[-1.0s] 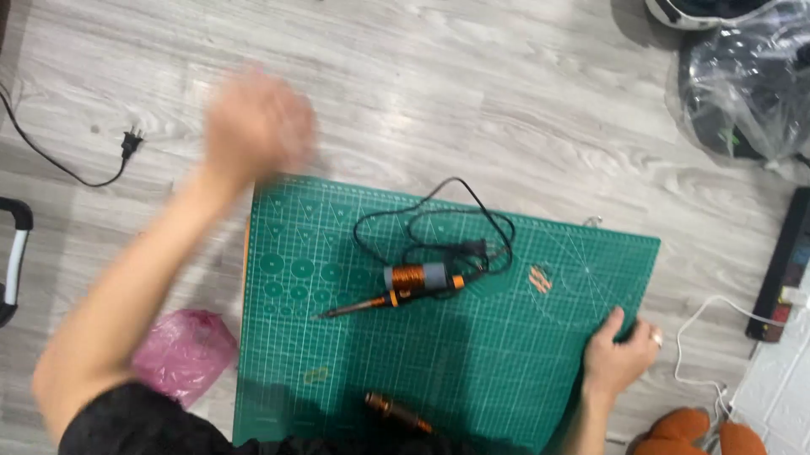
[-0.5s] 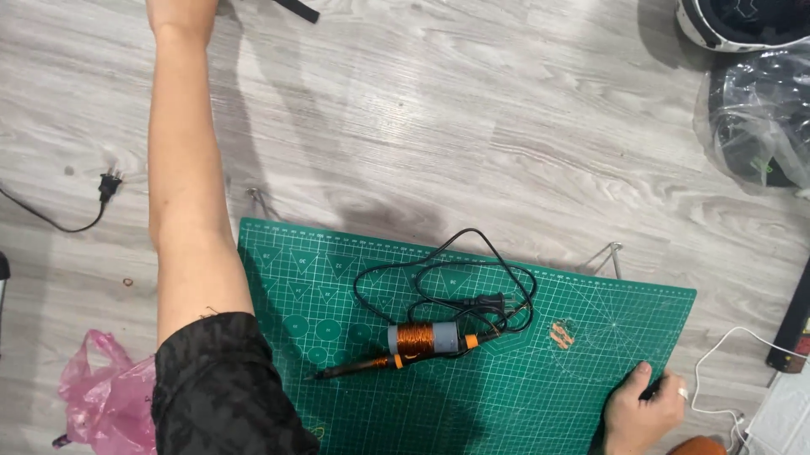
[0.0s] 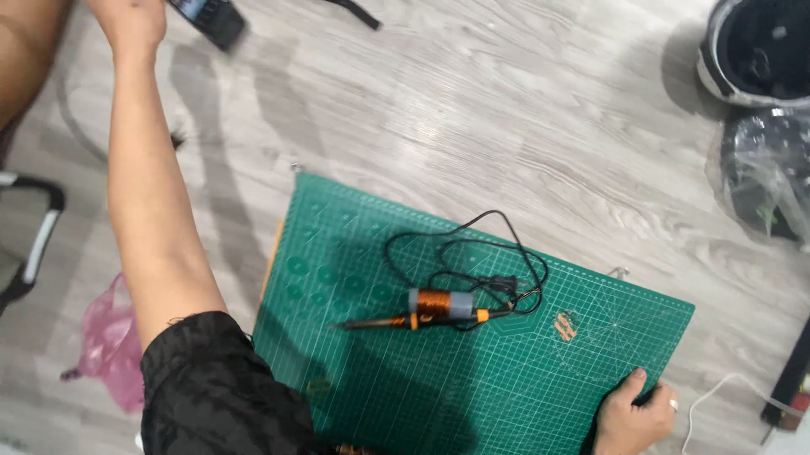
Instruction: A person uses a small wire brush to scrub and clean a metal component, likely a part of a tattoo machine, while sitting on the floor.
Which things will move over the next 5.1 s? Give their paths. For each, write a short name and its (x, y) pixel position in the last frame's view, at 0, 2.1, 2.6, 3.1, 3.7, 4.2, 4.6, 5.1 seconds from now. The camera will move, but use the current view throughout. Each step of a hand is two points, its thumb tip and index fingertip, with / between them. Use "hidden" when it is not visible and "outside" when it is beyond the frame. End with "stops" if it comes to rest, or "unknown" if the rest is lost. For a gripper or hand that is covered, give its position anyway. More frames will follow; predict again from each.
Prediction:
brown and orange screwdriver-like tool: (352, 450) (352, 450) (352, 450) (352, 450) (352, 450) (352, 450) (352, 450) outside
folding table topped with green cutting mat: (462, 360) (477, 381) (477, 381) (477, 381) (477, 381) (477, 381) (477, 381) (471, 392)

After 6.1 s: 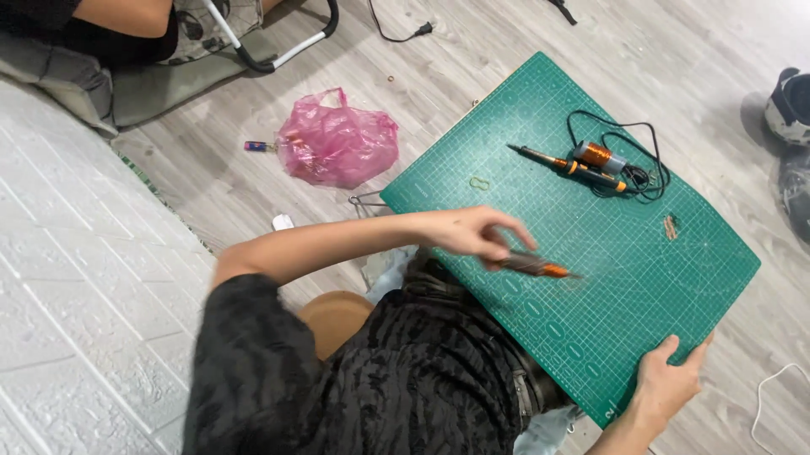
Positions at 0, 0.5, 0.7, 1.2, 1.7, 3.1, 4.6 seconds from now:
brown and orange screwdriver-like tool: (529, 264) (567, 253) (570, 246) (565, 240) (556, 253) (563, 241) (565, 241)
folding table topped with green cutting mat: (572, 236) (554, 253) (558, 251) (550, 245) (545, 240) stops
left hand: (502, 260)/(531, 248) (549, 247)/(574, 241) (553, 241)/(577, 233) (545, 241)/(574, 233) (547, 237)/(580, 229) (561, 218)/(581, 216) (563, 224)/(582, 217)
right hand: (674, 345)/(713, 332) (663, 340)/(684, 332) (673, 334)/(694, 330) (662, 336)/(686, 334) (664, 340)/(689, 344) (558, 245)/(573, 234) (562, 242)/(574, 232)

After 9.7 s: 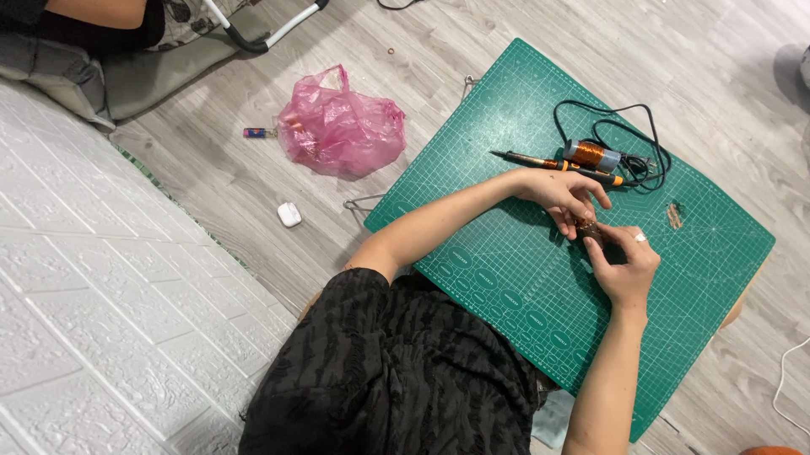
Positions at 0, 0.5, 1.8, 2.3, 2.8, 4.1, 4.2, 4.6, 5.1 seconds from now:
brown and orange screwdriver-like tool: (589, 233) (589, 232) (584, 226) (589, 246) (595, 252) (597, 242) (593, 237) (592, 220) (597, 204)
left hand: (587, 214)/(607, 207) (587, 213)/(607, 206) (570, 242)/(601, 219) (581, 257)/(592, 234) (589, 268)/(590, 240) (594, 252)/(597, 241) (600, 246)/(598, 238) (612, 216)/(607, 222) (618, 196)/(621, 209)
right hand: (586, 235)/(599, 225) (585, 233)/(599, 224) (591, 232)/(602, 228) (610, 236)/(617, 241) (646, 234)/(651, 238) (638, 234)/(639, 237) (645, 234)/(646, 236) (640, 229)/(643, 230) (641, 226)/(646, 230)

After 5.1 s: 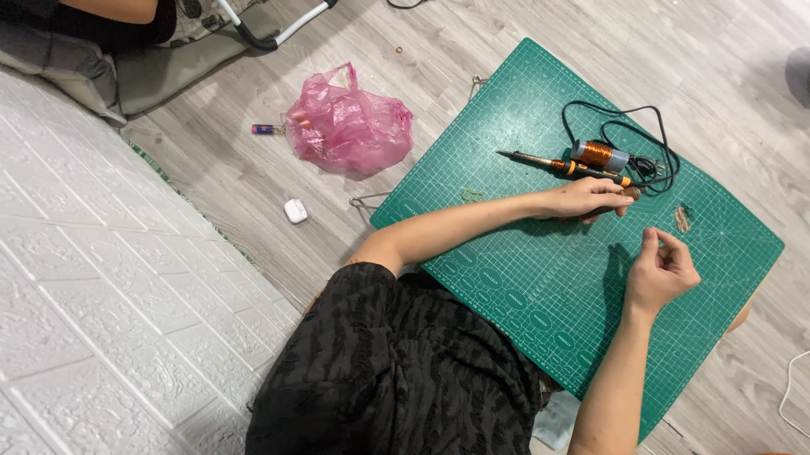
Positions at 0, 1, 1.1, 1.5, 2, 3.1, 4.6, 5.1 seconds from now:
brown and orange screwdriver-like tool: (605, 206) (602, 257) (601, 257) (600, 255) (602, 252) (607, 243) (597, 251) (608, 225)
left hand: (626, 199)/(629, 211) (587, 274)/(609, 244) (588, 276)/(612, 241) (588, 276)/(606, 255) (599, 276)/(610, 253) (612, 258)/(627, 237) (590, 267)/(606, 250) (619, 240)/(618, 231)
right hand: (649, 229)/(653, 233) (625, 237)/(633, 234) (626, 235)/(634, 236) (627, 232)/(636, 244) (643, 238)/(648, 249) (629, 258)/(621, 244) (622, 241)/(638, 261) (622, 244)/(622, 249)

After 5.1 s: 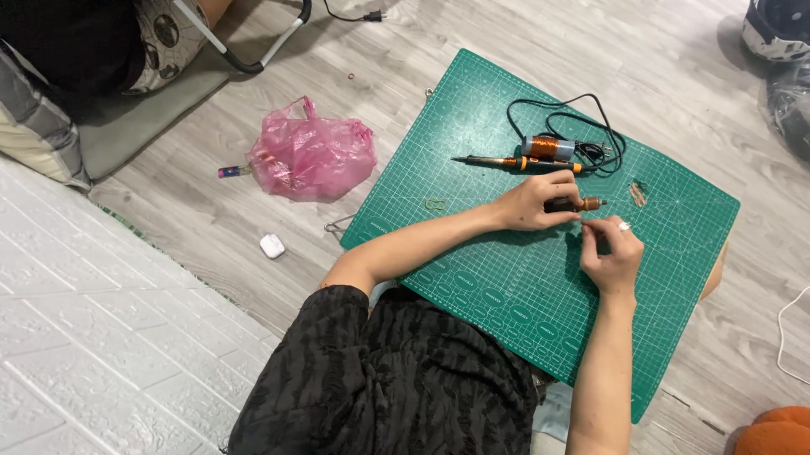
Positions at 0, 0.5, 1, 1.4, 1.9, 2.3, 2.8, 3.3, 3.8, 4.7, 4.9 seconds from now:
brown and orange screwdriver-like tool: (567, 205) (572, 228) (568, 231) (564, 231) (565, 234) (559, 238) (560, 234) stops
left hand: (579, 217)/(577, 208) (577, 238)/(585, 230) (568, 245)/(576, 228) (562, 248)/(575, 227) (566, 244)/(575, 226) (556, 248)/(570, 229) (558, 242)/(566, 226) stops

